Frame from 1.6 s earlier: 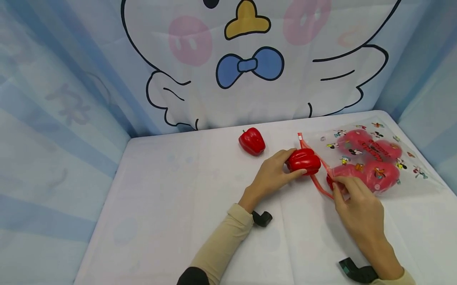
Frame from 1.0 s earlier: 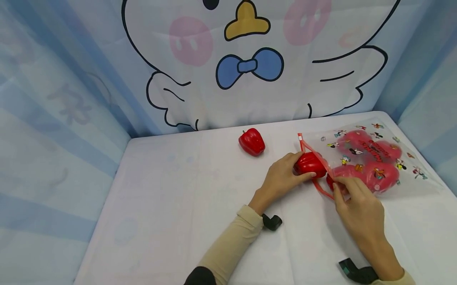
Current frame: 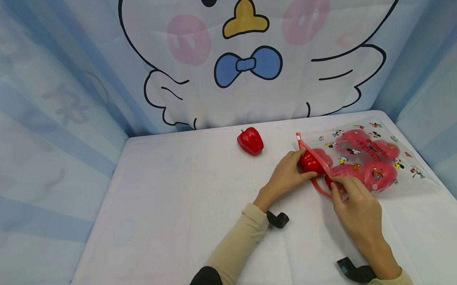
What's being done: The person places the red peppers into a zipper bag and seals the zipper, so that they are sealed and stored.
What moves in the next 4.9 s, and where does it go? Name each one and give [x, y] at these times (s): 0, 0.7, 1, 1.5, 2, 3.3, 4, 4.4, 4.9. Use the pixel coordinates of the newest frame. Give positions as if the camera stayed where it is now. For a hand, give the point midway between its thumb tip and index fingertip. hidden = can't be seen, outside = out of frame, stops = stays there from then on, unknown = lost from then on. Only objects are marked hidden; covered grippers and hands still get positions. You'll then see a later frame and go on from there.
red bell pepper: [316, 162] [315, 161] [317, 161] [324, 159] [333, 156] stops
left hand: [311, 161] [305, 160] [306, 161] [310, 163] [316, 165] [288, 146] [257, 130] [247, 131] [248, 134]

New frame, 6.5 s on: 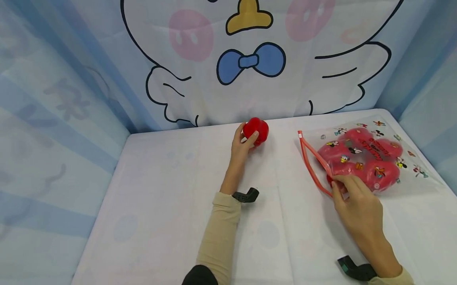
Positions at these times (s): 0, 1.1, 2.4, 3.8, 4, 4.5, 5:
red bell pepper: [256, 131] [288, 152] [311, 166] [319, 160] [319, 160] [321, 158] [322, 157]
left hand: [253, 128] [287, 148] [310, 164] [315, 161] stops

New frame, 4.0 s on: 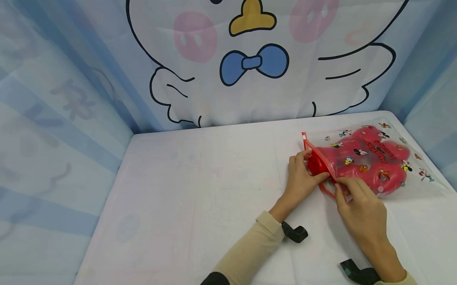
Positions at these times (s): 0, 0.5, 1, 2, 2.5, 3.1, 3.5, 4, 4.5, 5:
red bell pepper: [322, 162] [324, 160] [325, 159] [325, 158] [317, 163] [317, 174] [319, 176] [326, 176] [332, 175] [334, 170]
left hand: [320, 162] [320, 161] [317, 161] [320, 161] [311, 161] [307, 169] [310, 172] [317, 172] [322, 170] [325, 164]

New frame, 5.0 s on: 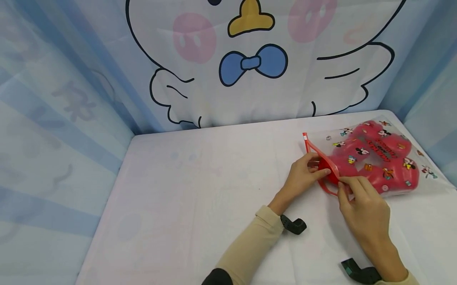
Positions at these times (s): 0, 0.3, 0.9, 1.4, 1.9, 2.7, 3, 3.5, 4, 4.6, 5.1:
red bell pepper: [336, 169] [339, 164] [341, 160] [337, 160] stops
clear cartoon-print zipper bag: [373, 158] [373, 157] [373, 157] [372, 157] [372, 156] [371, 156] [372, 156] [372, 157] [371, 155] [363, 150] [358, 149]
left hand: [326, 164] [324, 161] [325, 162] [318, 160] [303, 143] [315, 149] [316, 152] [318, 153] [318, 153] [314, 156] [313, 161]

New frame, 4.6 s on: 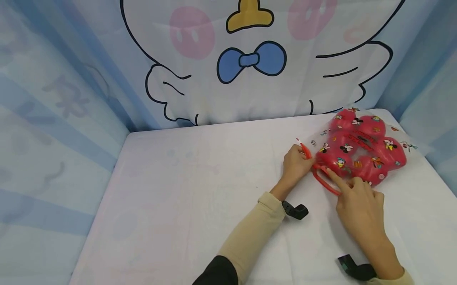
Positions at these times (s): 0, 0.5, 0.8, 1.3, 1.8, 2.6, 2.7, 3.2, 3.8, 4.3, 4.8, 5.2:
left hand: [311, 156] [309, 161] [298, 149] [292, 149] [290, 149] [287, 150] stops
right hand: [333, 185] [339, 185] [339, 183] [328, 178] [294, 176] [286, 154] stops

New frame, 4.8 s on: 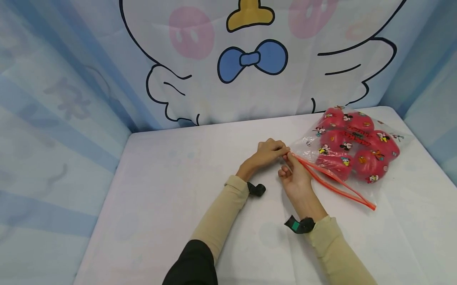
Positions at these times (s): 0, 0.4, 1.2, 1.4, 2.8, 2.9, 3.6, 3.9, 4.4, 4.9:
left hand: [287, 153] [287, 153] [287, 153] [287, 154] [302, 154] stops
right hand: [288, 151] [288, 151] [305, 161] [308, 163] [307, 158] [307, 158] [309, 162] [312, 162] [315, 164] [316, 165]

